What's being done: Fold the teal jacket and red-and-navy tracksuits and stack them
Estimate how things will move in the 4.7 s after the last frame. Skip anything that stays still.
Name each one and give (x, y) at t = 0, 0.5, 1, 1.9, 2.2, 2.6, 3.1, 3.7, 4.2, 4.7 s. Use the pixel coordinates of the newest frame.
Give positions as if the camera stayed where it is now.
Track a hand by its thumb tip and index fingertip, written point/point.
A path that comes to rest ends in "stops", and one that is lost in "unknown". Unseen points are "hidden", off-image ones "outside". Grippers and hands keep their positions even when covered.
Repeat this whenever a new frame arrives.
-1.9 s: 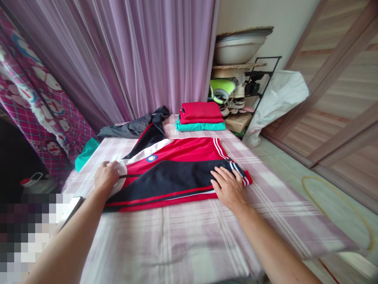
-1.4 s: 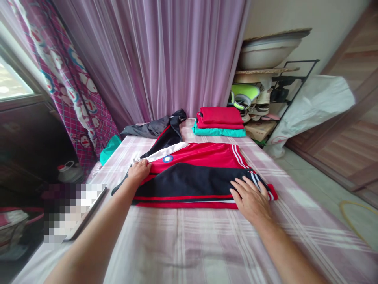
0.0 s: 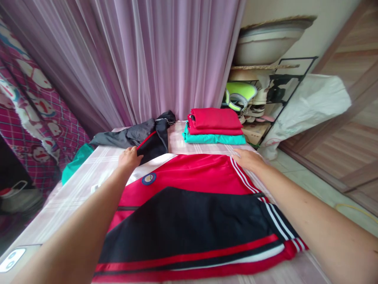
left hand: (142, 155)/(137, 149) (138, 152)/(133, 147) (155, 175)/(157, 165) (156, 175)/(157, 166) (162, 177)/(162, 169) (166, 190)/(164, 179) (147, 190)/(147, 179) (146, 190)/(147, 180) (108, 187)/(102, 182) (109, 177)/(107, 174)
right hand: (232, 155)/(233, 150) (229, 154)/(228, 149) (203, 166)/(204, 157) (184, 179)/(184, 171) (185, 179)/(183, 171) (185, 180)/(184, 172) (192, 176)/(194, 166) stops

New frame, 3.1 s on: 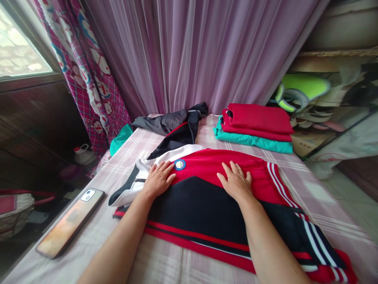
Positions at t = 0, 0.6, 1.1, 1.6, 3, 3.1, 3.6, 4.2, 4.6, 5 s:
red-and-navy track jacket with white collar: (204, 197) (202, 197) (205, 195) (206, 192) (203, 197) (204, 196) (200, 196) (201, 192) stops
left hand: (175, 174)/(175, 164) (175, 174)/(176, 165) (145, 163)/(140, 158) (146, 155)/(144, 152) (145, 184)/(150, 174) (158, 189)/(161, 175) (161, 170)/(162, 163) (180, 164)/(176, 155) (181, 167)/(181, 159) (181, 167)/(180, 160)
right hand: (219, 172)/(222, 163) (220, 172)/(223, 163) (219, 171)/(223, 163) (220, 171)/(224, 164) (220, 171)/(223, 164) (221, 171)/(224, 164) (220, 172)/(223, 164) (219, 171)/(223, 163) (225, 175)/(227, 167) (270, 170)/(272, 170)

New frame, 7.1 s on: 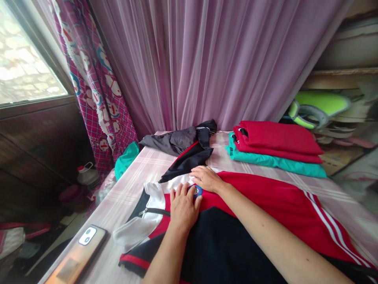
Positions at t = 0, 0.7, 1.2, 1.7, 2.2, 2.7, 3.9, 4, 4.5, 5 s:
red-and-navy track jacket with white collar: (221, 225) (221, 227) (222, 226) (224, 226) (219, 223) (219, 225) (229, 232) (231, 231) (229, 230) (234, 239)
left hand: (198, 196)/(195, 186) (196, 192)/(196, 187) (194, 192)/(193, 187) (193, 192)/(189, 183) (194, 192)/(188, 182) (192, 191)/(187, 180) (218, 231)/(212, 209) (218, 232)/(212, 210) (187, 230)/(185, 210) (175, 236)/(175, 220)
right hand: (193, 173)/(189, 168) (179, 162)/(175, 156) (183, 163)/(177, 156) (223, 188)/(222, 175) (264, 191)/(267, 181) (278, 192)/(281, 183) (273, 267)/(265, 236) (301, 275)/(290, 243) (320, 276)/(306, 247) outside/(316, 258)

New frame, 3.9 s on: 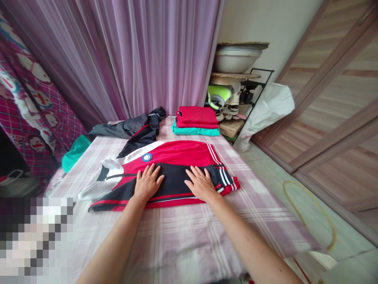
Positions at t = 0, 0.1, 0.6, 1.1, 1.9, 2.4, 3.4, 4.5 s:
red-and-navy track jacket with white collar: (168, 173) (169, 172) (168, 172) (169, 174) (169, 172) (170, 177) (174, 176) (175, 178)
left hand: (162, 175)/(159, 166) (162, 175)/(160, 166) (142, 182)/(141, 172) (132, 184)/(132, 178) (108, 205)/(123, 199) (120, 204)/(124, 201) (166, 179)/(165, 169) (166, 179)/(165, 169)
right hand: (186, 178)/(186, 169) (198, 177)/(198, 168) (205, 174)/(203, 167) (207, 175)/(205, 169) (225, 176)/(213, 177) (227, 185)/(213, 181) (195, 144)/(194, 142) (206, 146)/(206, 144)

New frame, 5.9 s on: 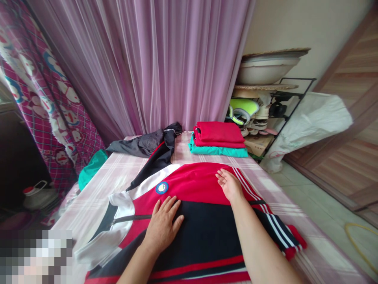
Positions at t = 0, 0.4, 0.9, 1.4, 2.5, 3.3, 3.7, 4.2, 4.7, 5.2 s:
red-and-navy track jacket with white collar: (189, 215) (189, 214) (189, 212) (189, 220) (186, 226) (183, 228) (185, 229) (185, 229) (186, 223) (191, 225)
left hand: (181, 216)/(181, 202) (176, 212)/(178, 198) (141, 177)/(140, 176) (132, 196)/(134, 193) (142, 226)/(150, 214) (135, 213)/(136, 215) (130, 202)/(131, 204) (146, 197)/(147, 195) (141, 195)/(141, 192) (149, 190)/(151, 184)
right hand: (220, 172)/(220, 170) (232, 167)/(227, 164) (233, 168)/(229, 168) (250, 186)/(243, 186) (185, 179)/(187, 176) (180, 183)/(182, 181) (202, 183)/(198, 179) (203, 213)/(201, 195) (250, 190)/(248, 187) (251, 189)/(261, 178)

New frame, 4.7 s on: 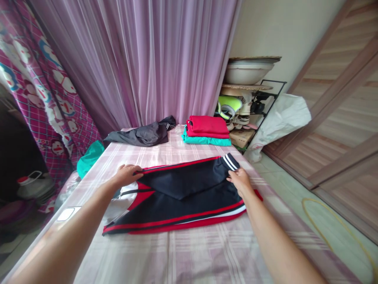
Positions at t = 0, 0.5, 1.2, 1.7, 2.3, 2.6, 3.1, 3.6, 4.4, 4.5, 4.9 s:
red-and-navy track jacket with white collar: (180, 194) (184, 195) (185, 195) (184, 195) (185, 196) (183, 183) (182, 181) (181, 179) (184, 178) (186, 179) (187, 180)
left hand: (143, 174)/(142, 173) (149, 170)/(151, 166) (165, 180)/(161, 170) (149, 177)/(144, 170) (135, 176)/(132, 177) (136, 154)/(134, 155) (167, 175)/(165, 165) (165, 179)/(165, 170) (170, 182)/(167, 172) (176, 184)/(173, 173) unknown
right hand: (229, 168)/(229, 166) (230, 167)/(238, 159) (208, 168)/(210, 161) (207, 169)/(209, 162) (215, 167)/(212, 160) (214, 156)/(215, 153) (202, 165)/(202, 158) (206, 175)/(204, 169) (227, 179)/(225, 174) stops

